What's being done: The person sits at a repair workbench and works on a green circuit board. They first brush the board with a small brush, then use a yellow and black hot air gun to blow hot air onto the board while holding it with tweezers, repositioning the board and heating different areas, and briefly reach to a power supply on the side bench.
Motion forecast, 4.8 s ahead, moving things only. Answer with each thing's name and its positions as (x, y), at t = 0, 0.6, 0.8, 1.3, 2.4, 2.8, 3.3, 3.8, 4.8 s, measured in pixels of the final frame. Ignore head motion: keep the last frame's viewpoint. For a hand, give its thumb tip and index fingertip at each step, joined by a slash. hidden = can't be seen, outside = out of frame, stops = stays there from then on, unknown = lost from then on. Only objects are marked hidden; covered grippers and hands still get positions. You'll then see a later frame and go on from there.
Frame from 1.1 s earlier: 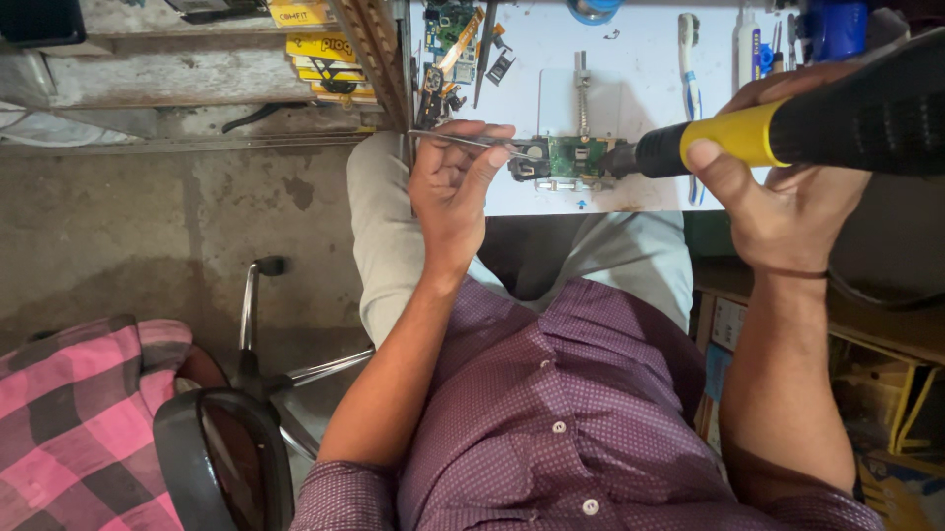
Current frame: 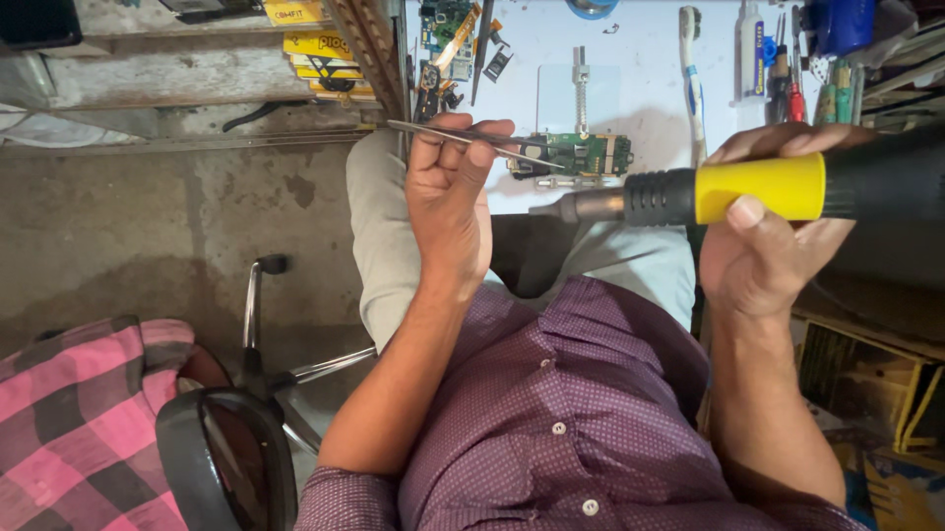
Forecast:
yellow and black hot air gun: (812, 187) (827, 140) (797, 137) (774, 139) (752, 135) (767, 144) (780, 158) (773, 159) (728, 174)
metal tweezers: (475, 143) (464, 157) (471, 160) (484, 169) (479, 171) (479, 176) (487, 179) (488, 218) hidden
left hand: (482, 150)/(465, 121) (491, 165)/(471, 144) (497, 167)/(477, 147) (515, 172)/(495, 168) (501, 177)/(483, 158) (501, 184)/(483, 165) (502, 187)/(485, 168) (498, 221)/(492, 208) outside
right hand: (742, 200)/(805, 157) (745, 161)/(831, 103) (722, 159)/(804, 101) (698, 157)/(777, 110) (680, 153)/(745, 105) (684, 164)/(753, 119) (694, 173)/(758, 142) (690, 171)/(748, 145) (671, 216)/(698, 175)

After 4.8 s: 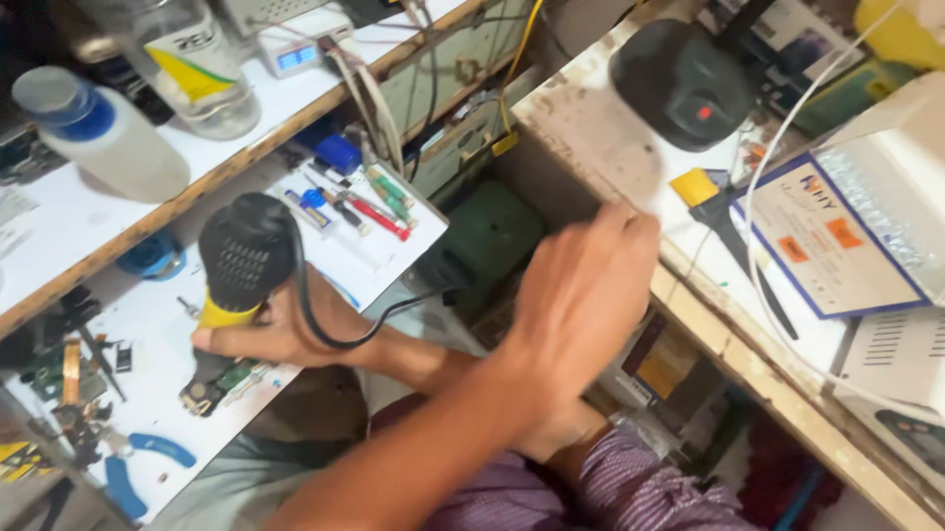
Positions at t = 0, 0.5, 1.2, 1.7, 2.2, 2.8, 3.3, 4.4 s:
yellow and black hot air gun: (236, 288) (284, 282) (355, 192) (277, 230) (231, 234) (179, 247) (174, 247) (165, 245)
metal tweezers: hidden hidden hidden (153, 474) (95, 413) (95, 402) stops
left hand: (624, 253)/(631, 252) (727, 109)/(715, 89) (537, 404)/(554, 390) outside/(100, 498) (127, 397)/(96, 399) (118, 388)/(86, 391) stops
right hand: (209, 356)/(219, 306) (269, 350)/(269, 297) (314, 240)/(326, 197) (256, 274)/(252, 221) (220, 280)/(219, 227) (176, 292)/(157, 235) (163, 292)/(161, 238) (151, 290)/(151, 235)

